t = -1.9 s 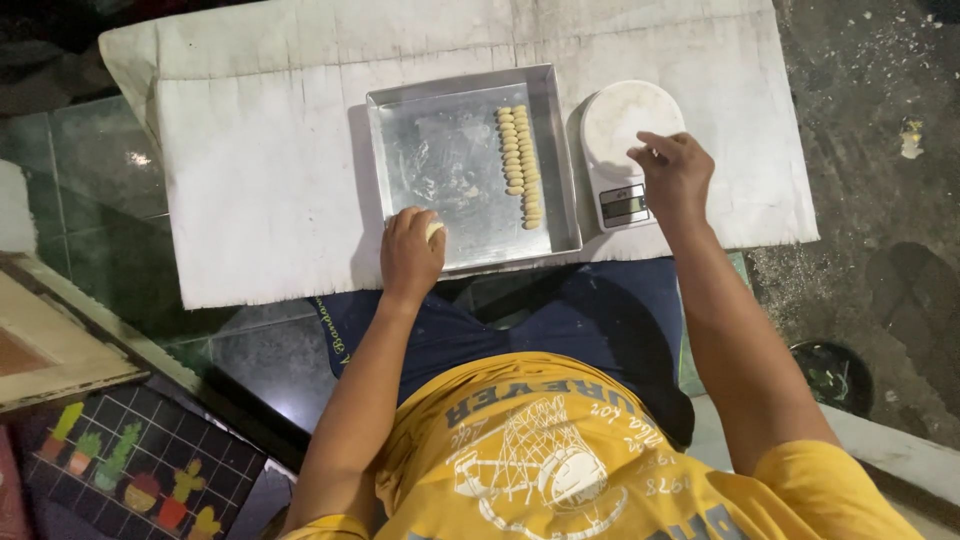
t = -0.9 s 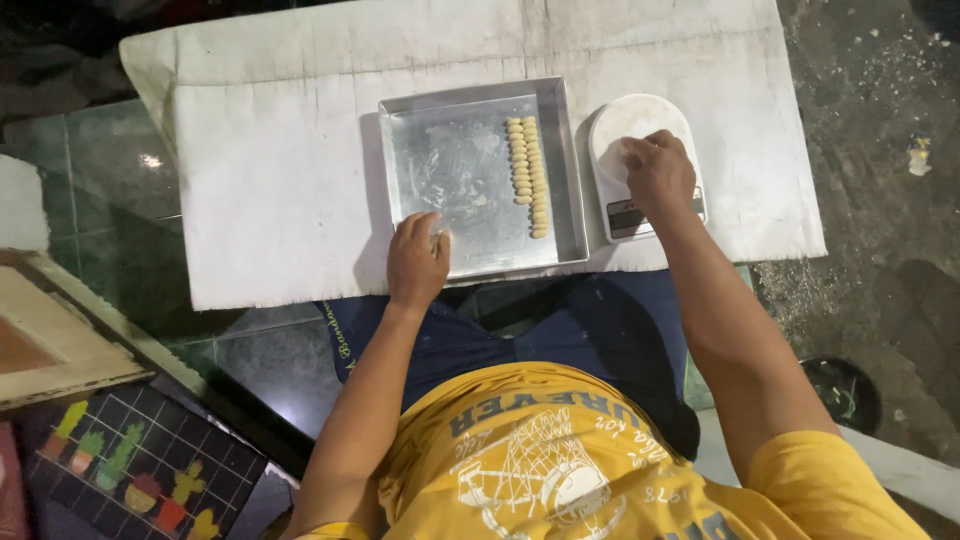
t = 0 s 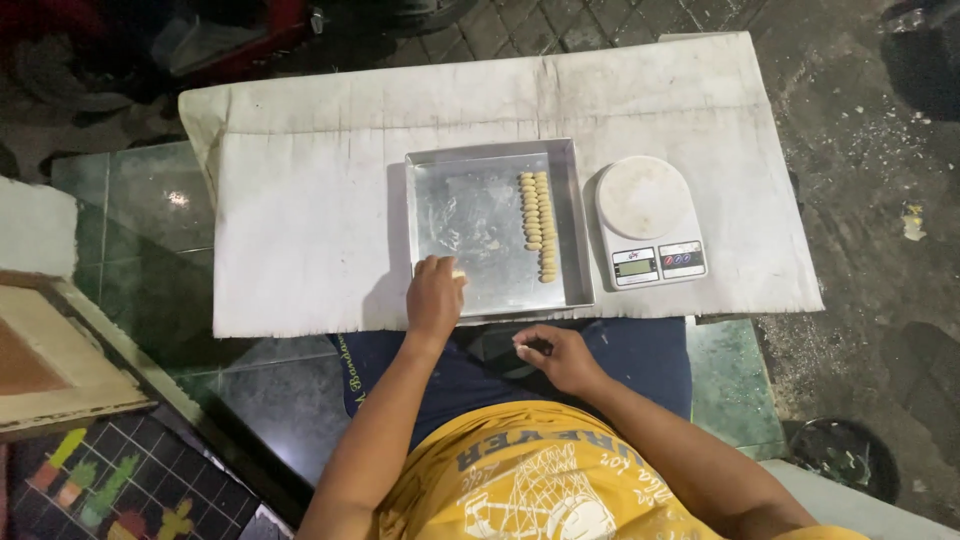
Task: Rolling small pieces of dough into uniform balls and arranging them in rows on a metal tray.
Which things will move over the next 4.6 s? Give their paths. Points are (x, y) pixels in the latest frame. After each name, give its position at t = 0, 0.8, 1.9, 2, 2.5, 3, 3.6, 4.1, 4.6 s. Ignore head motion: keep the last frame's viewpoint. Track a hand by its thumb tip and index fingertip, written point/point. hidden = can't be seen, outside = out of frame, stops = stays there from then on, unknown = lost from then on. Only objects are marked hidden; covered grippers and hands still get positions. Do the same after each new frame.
large yellow dough lump: (458, 274) (451, 281) (440, 288) stops
left hand: (460, 280)/(451, 266) (441, 273)/(440, 275) (529, 335)/(523, 319) (529, 339)/(523, 320) (536, 339)/(534, 330) (532, 334)/(535, 324) (491, 272)/(529, 266) (465, 271)/(546, 264) (486, 273)/(549, 266)
right hand: (518, 350)/(517, 341) (524, 339)/(522, 332) (529, 335)/(524, 331) (529, 339)/(526, 336) (532, 331)/(521, 311) (524, 336)/(513, 342) (507, 341)/(514, 287) (490, 401)/(483, 300) (496, 365)/(497, 270)

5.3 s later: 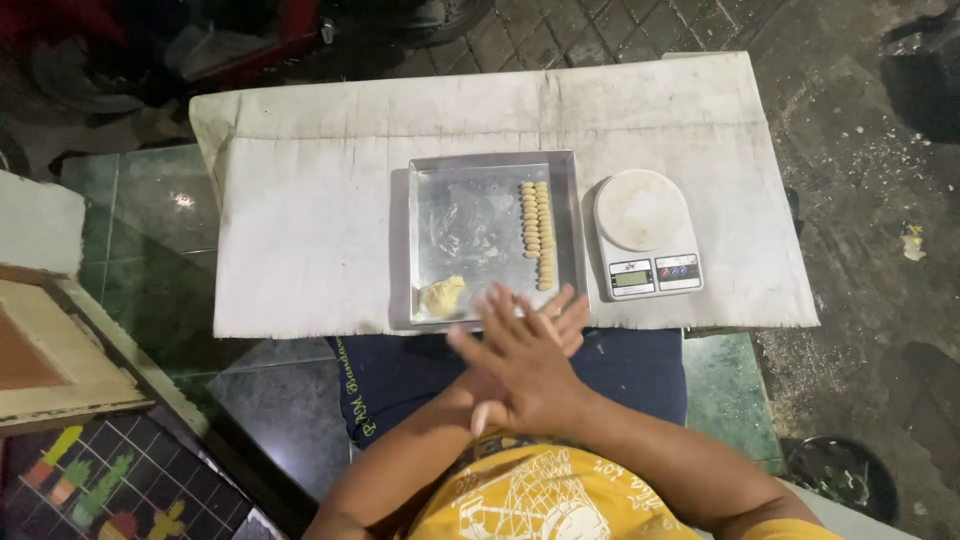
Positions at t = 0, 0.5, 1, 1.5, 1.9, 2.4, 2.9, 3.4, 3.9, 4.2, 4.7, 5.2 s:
left hand: (482, 280)/(561, 280) (474, 271)/(556, 269) (471, 278)/(559, 270) (472, 280)/(559, 263) (465, 361)/(498, 283) (476, 265)/(548, 293) (475, 272)/(560, 267) (466, 277)/(557, 268) (441, 302)/(508, 244) (500, 317)/(550, 285) (507, 275)/(588, 285) (505, 288)/(589, 291)
right hand: (471, 425)/(456, 327) (473, 438)/(455, 330) (476, 441)/(460, 328) (479, 430)/(468, 327) (476, 406)/(476, 303) (473, 439)/(459, 323) (482, 434)/(467, 326) (477, 435)/(468, 316) (477, 438)/(470, 323) (494, 380)/(503, 270) (491, 363)/(501, 271) (496, 374)/(509, 266)

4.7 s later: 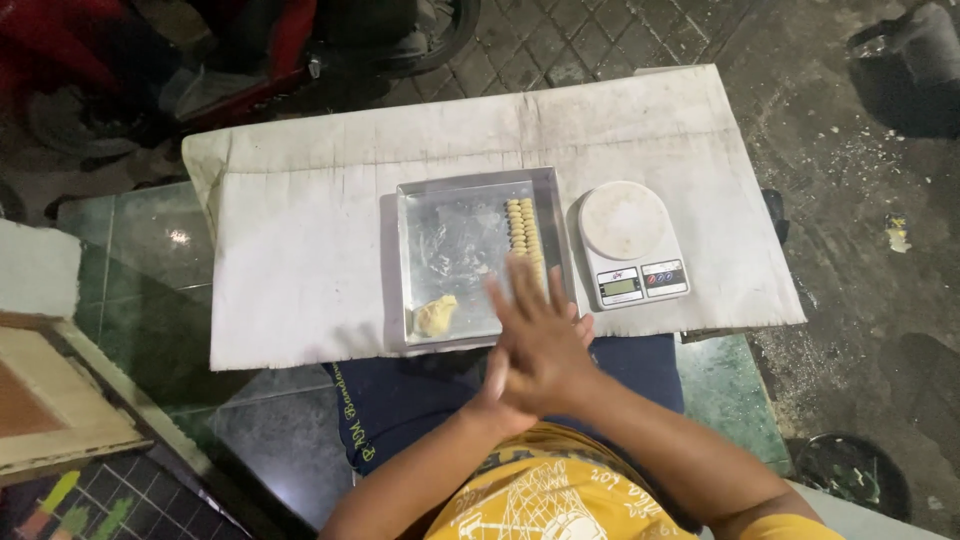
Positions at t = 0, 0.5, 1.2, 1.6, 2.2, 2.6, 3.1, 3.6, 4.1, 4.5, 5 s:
left hand: (493, 289)/(573, 294) (493, 302)/(575, 301) (481, 306)/(564, 283) (492, 304)/(561, 280) (487, 306)/(574, 290) (503, 306)/(578, 296) (490, 299)/(569, 282) (490, 299)/(565, 307) (494, 306)/(572, 294) (493, 306)/(561, 291) (487, 332)/(536, 289)
right hand: (482, 376)/(487, 286) (488, 386)/(495, 280) (480, 459)/(462, 346) (484, 426)/(472, 316) (473, 454)/(456, 346) (481, 427)/(470, 312) (478, 432)/(468, 319) (470, 432)/(462, 307) (477, 420)/(468, 309) (492, 390)/(494, 282) (489, 391)/(488, 286)

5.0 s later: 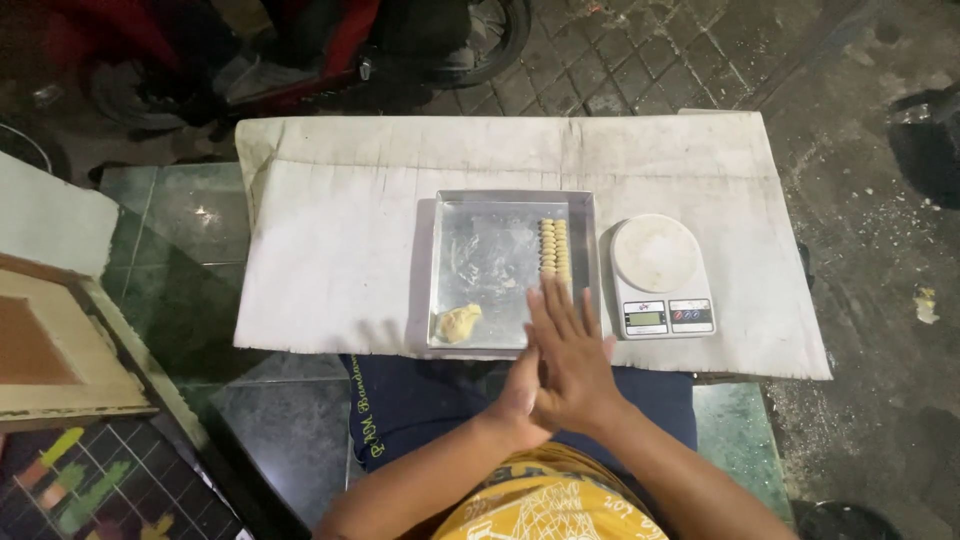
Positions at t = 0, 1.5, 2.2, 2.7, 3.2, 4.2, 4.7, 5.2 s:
left hand: (516, 345)/(568, 308) (509, 310)/(578, 308) (512, 304)/(584, 302) (489, 391)/(523, 308) (498, 432)/(495, 328) (503, 319)/(587, 327) (528, 296)/(597, 310) (524, 307)/(596, 316)
right hand: (514, 403)/(525, 299) (510, 411)/(521, 301) (485, 457)/(477, 335) (493, 453)/(489, 334) (513, 405)/(519, 314) (495, 429)/(500, 310) (506, 411)/(510, 298) (500, 408)/(510, 295)

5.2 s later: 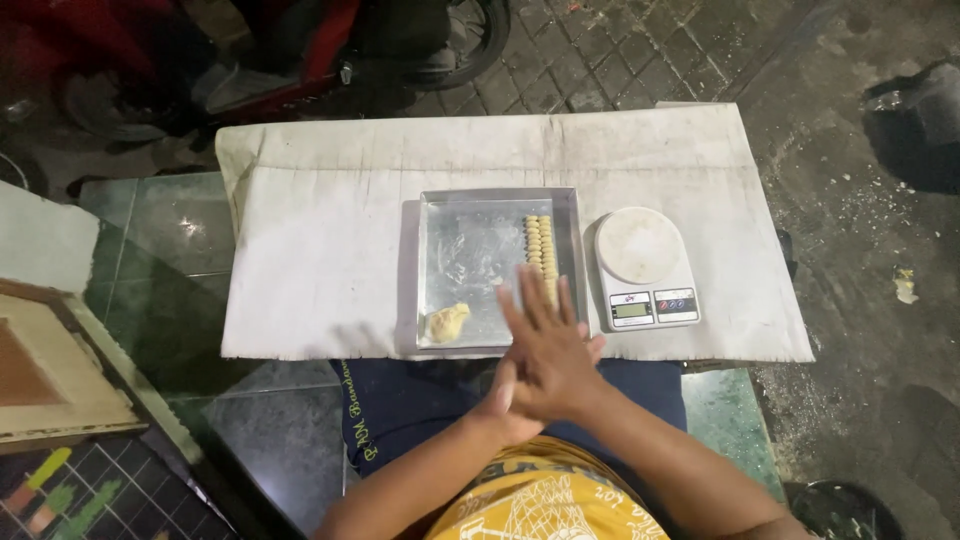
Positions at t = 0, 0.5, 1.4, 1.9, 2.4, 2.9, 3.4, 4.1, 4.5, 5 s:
left hand: (511, 304)/(582, 311) (512, 319)/(582, 314) (496, 303)/(549, 346) (479, 300)/(567, 297) (483, 300)/(574, 299) (486, 313)/(563, 290) (494, 282)/(570, 274) (467, 287)/(563, 279) (484, 291)/(570, 284) (479, 301)/(572, 287)
right hand: (491, 406)/(497, 294) (504, 375)/(510, 281) (501, 429)/(497, 325) (501, 441)/(488, 347) (490, 459)/(474, 362) (483, 457)/(472, 345) (475, 460)/(464, 333) (492, 424)/(489, 314) (474, 462)/(467, 337) (481, 463)/(472, 335)

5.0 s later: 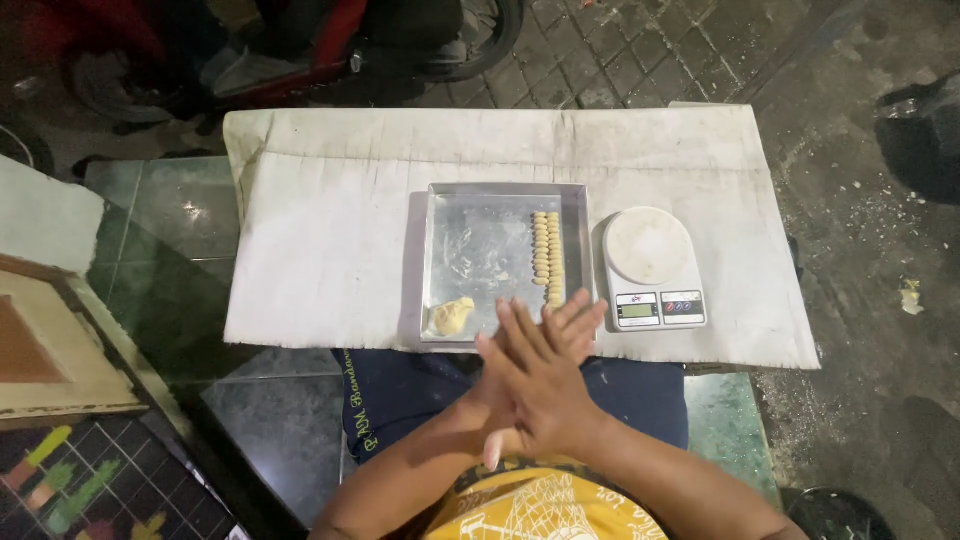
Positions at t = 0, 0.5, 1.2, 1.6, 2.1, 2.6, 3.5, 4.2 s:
small dough piece: hidden hidden hidden (523, 325) hidden hidden hidden (539, 290)
left hand: (488, 297)/(581, 286) (491, 293)/(577, 282) (497, 358)/(534, 274) (477, 278)/(558, 272) (478, 322)/(536, 320) (445, 340)/(490, 334) (466, 324)/(460, 298) (457, 316)/(464, 312)
right hand: (484, 460)/(479, 331) (482, 451)/(478, 316) (499, 385)/(519, 272) (591, 284)/(574, 234) (515, 366)/(511, 357) (540, 293)/(543, 286) (501, 311)/(497, 294) (474, 309)/(470, 304)

